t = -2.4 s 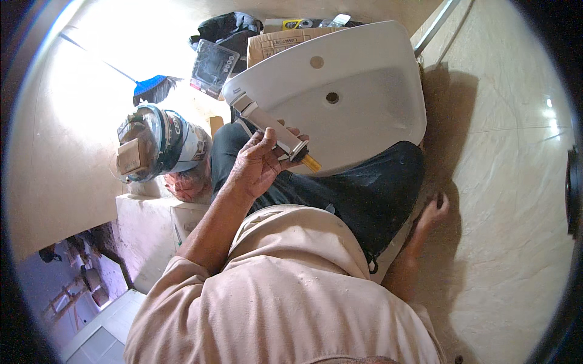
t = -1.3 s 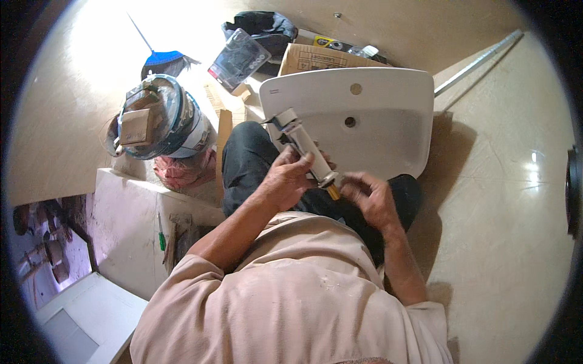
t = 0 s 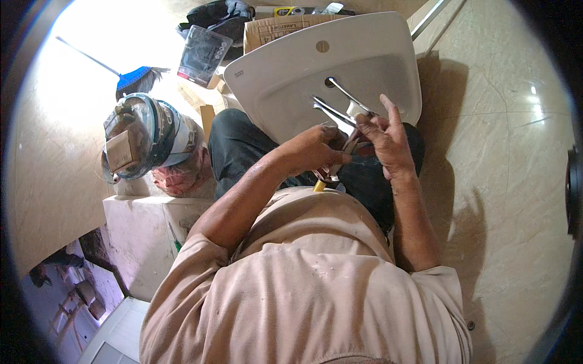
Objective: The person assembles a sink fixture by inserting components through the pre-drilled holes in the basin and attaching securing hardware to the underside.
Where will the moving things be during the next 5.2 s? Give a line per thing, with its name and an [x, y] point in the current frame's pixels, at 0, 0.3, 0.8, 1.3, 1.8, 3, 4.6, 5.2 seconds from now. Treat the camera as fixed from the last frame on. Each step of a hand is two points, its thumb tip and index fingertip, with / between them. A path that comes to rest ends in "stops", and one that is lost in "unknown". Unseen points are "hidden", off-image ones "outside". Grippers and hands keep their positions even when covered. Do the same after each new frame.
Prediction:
chrome faucet with brass shank: [346, 141] [362, 147] [361, 160] [363, 152] [372, 147] [368, 95] [347, 41] [333, 40]
left hand: [349, 159]/[346, 149] [361, 173]/[352, 162] [330, 140]/[336, 156] [323, 160]/[325, 160] [329, 141]/[325, 124] [333, 78]/[340, 74] [321, 56]/[316, 54] [326, 55]/[297, 30]
right hand: [359, 116]/[370, 106] [367, 131]/[375, 126] [376, 142]/[377, 138] [385, 141]/[382, 140] [394, 148]/[391, 133] [377, 120]/[389, 83] [341, 50]/[347, 36] [334, 46]/[341, 31]

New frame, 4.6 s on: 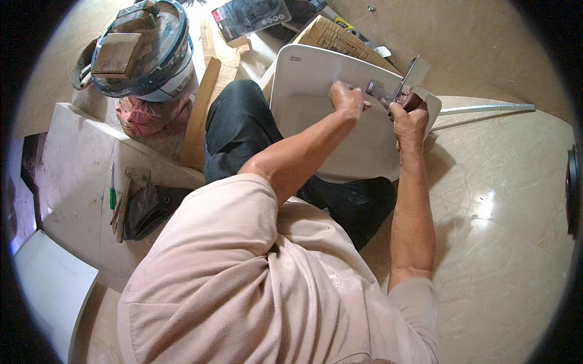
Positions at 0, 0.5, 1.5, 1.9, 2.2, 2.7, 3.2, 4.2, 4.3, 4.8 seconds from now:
chrome faucet with brass shank: [394, 96] [389, 89] [379, 82] [379, 99] [369, 128] [324, 144] [317, 169] [320, 220] [318, 221] [302, 221]
dark washer ring: hidden hidden hidden hidden hidden hidden hidden [375, 237] [372, 225] [364, 215]
left hand: [359, 88]/[356, 83] [365, 91]/[360, 56] [353, 70]/[358, 79] [363, 78]/[362, 81] [360, 93]/[368, 99] [358, 110]/[354, 119] [353, 144]/[342, 143] [356, 226]/[348, 210] [356, 229]/[350, 213] [357, 234]/[354, 207]
right hand: [393, 103]/[403, 95] [387, 95]/[399, 87] [383, 96]/[395, 91] [379, 128]/[394, 113] [364, 150]/[384, 138] [359, 210]/[376, 199] [313, 228]/[315, 228] [384, 235]/[386, 226] [376, 228]/[380, 217] [361, 226]/[365, 213]

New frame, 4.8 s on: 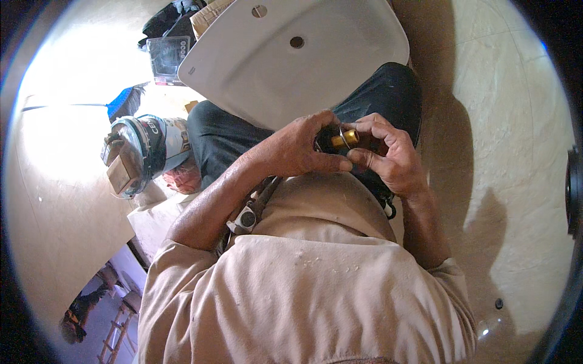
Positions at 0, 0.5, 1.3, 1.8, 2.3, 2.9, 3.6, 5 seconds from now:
chrome faucet with brass shank: [261, 194] [260, 192] [266, 184] [264, 195] [255, 210] [257, 203] stops
brass mounting nut: hidden hidden hidden [396, 143] [346, 142] [344, 142] [362, 126] [358, 122]
left hand: [348, 168]/[339, 134] [344, 156]/[334, 132] [326, 151]/[317, 136] [341, 167]/[334, 145] [335, 169]/[332, 146] [333, 166]/[332, 144] [330, 164]/[328, 141] [326, 162]/[325, 142]
right hand: [348, 155]/[347, 134] [422, 121]/[418, 125] [394, 153]/[397, 148] [404, 156]/[395, 127] [350, 157]/[341, 128] [344, 159]/[341, 127] [369, 133]/[356, 107] [359, 135]/[352, 103]

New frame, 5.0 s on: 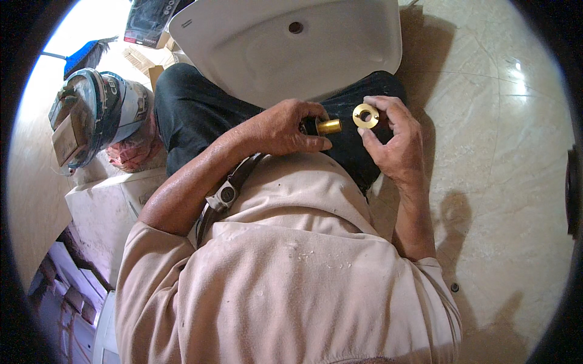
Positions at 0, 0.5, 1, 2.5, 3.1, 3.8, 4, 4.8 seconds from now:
chrome faucet with brass shank: [239, 178] [238, 177] [240, 176] [238, 176] [239, 175] [245, 171] [241, 169] [244, 161]
brass mounting nut: [365, 116] [355, 108] [358, 119] [337, 123] [341, 123] [331, 117] [327, 113] [317, 101]
left hand: [326, 148]/[321, 128] [329, 149]/[324, 125] [330, 146]/[323, 125] [328, 146]/[322, 125] [329, 145]/[323, 125] [326, 138]/[320, 121] [324, 135]/[320, 119] [317, 123]/[313, 103]
right hand: [365, 128]/[369, 98] [361, 118]/[357, 102] [360, 126]/[357, 108] [335, 137]/[338, 110] [343, 145]/[345, 120] [363, 127]/[349, 88] [362, 120]/[354, 82] [350, 111]/[339, 78]

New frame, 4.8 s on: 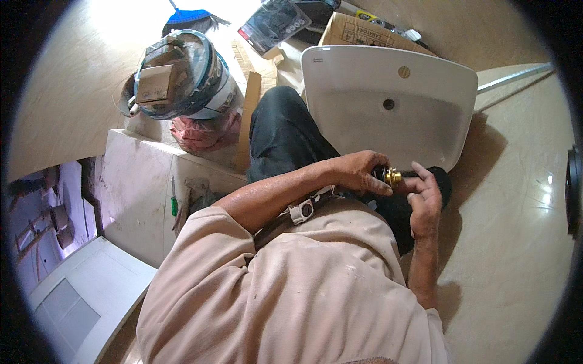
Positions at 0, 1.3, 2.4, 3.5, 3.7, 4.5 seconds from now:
chrome faucet with brass shank: [319, 199] [326, 132] [321, 138] [348, 138] [369, 144] [303, 20]
brass mounting nut: [393, 177] [300, 85] [280, 96] [309, 101] [334, 98] [269, 21]
left hand: [390, 194]/[388, 177] [288, 81]/[313, 82] [279, 85]/[302, 94] [315, 91]/[329, 99] [330, 97]/[346, 91] [224, 73]/[210, 43]
right hand: [413, 194]/[414, 166] [354, 153]/[366, 119] [352, 168]/[359, 153] [400, 132]/[393, 120] [426, 137]/[399, 126] [316, 0]/outside

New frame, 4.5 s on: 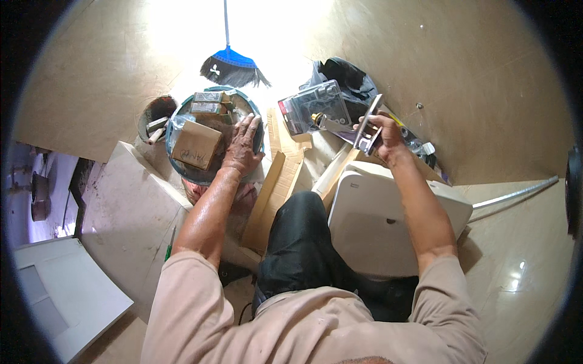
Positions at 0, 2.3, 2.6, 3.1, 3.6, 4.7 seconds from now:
chrome faucet with brass shank: [351, 134] [286, 133] stops
white ceramic sink basin: [394, 223] [394, 223] [394, 223] [394, 223] [394, 223] [383, 228]
brass mounting nut: [319, 119] [275, 111] [280, 109] stops
left hand: [259, 154]/[256, 118] [252, 155]/[252, 121] [255, 151]/[256, 118] [254, 151]/[253, 117] [258, 141]/[258, 114] [353, 228]/[358, 205]
right hand: [369, 117]/[365, 112] [308, 127]/[306, 129] [313, 136]/[307, 138] [325, 142]/[327, 135] outside [443, 253]/[456, 243]

